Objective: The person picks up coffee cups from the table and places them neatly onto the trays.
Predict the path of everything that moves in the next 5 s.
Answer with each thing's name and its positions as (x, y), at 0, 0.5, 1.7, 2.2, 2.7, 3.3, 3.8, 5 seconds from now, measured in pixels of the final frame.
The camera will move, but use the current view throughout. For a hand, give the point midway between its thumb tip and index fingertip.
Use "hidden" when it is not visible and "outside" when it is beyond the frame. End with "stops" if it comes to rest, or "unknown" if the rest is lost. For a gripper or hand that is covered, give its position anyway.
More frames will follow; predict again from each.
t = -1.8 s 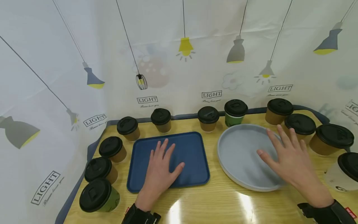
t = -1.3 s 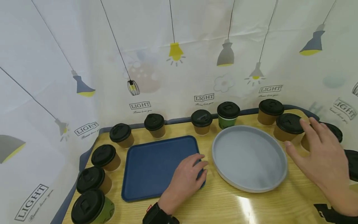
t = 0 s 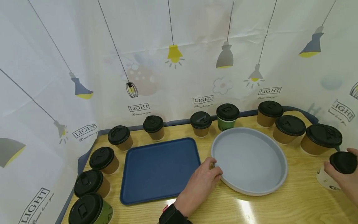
white coffee cup with black lid: (337, 170) hidden (262, 137) (261, 137) (245, 129) stops
left hand: (220, 173) (220, 173) (220, 173) (221, 174) (210, 147) (214, 150) (208, 146) (212, 152)

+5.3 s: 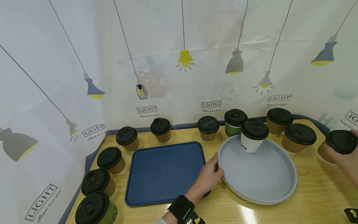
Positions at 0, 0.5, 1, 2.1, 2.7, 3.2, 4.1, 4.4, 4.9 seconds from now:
brown coffee cup with black lid: (337, 146) (330, 140) (300, 142) (274, 149) (270, 151) (253, 145) stops
brown coffee cup with black lid: (299, 138) (299, 138) (299, 138) (299, 138) (299, 138) (299, 138) (299, 138) (291, 139) (289, 139)
right hand: (334, 135) (331, 129) (302, 130) (274, 140) (271, 143) (279, 142) (299, 132) (294, 129) (289, 129)

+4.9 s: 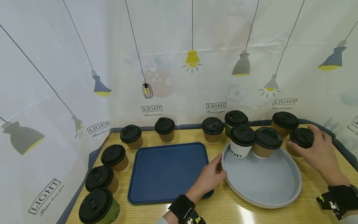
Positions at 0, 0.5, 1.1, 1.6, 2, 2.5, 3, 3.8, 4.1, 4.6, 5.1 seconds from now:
brown coffee cup with black lid: (299, 141) (299, 142) (309, 143) (311, 147) (305, 153) (293, 161) (290, 163) (291, 163) (279, 149) stops
right hand: (295, 133) (295, 135) (303, 133) (302, 137) (295, 144) (284, 151) (280, 154) (282, 151) (293, 146) (298, 144) (298, 142)

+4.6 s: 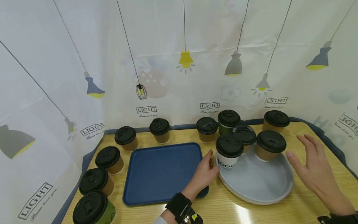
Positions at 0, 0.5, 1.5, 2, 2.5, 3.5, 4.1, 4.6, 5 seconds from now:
brown coffee cup with black lid: (275, 122) (275, 122) (275, 122) (272, 122) (274, 122) (297, 132) (292, 148) (283, 155) (280, 158)
right hand: (289, 141) (289, 139) (280, 117) (268, 115) (269, 116) (290, 125) (284, 142) (275, 150) (272, 152)

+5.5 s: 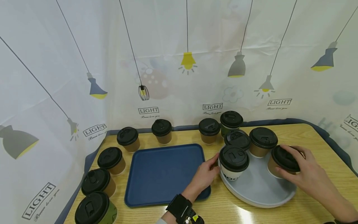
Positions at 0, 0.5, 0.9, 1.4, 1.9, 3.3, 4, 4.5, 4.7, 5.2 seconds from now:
brown coffee cup with black lid: (284, 161) (239, 168) stops
left hand: (218, 156) (219, 158) (216, 164) (218, 159) (215, 158) (213, 159) (214, 160) (216, 162) (212, 159) (202, 132)
right hand: (273, 155) (283, 150) (295, 146) (297, 145) (296, 149) (299, 155) (303, 179) (289, 186) (290, 185) (290, 182)

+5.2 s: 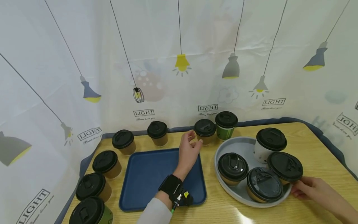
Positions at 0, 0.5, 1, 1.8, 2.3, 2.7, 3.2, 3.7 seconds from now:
brown coffee cup with black lid: (205, 131) (205, 131) (204, 131) (221, 132) (235, 137) (236, 142) stops
left hand: (198, 133) (202, 125) (200, 126) (216, 127) (229, 131) (232, 137) (232, 137) (216, 139)

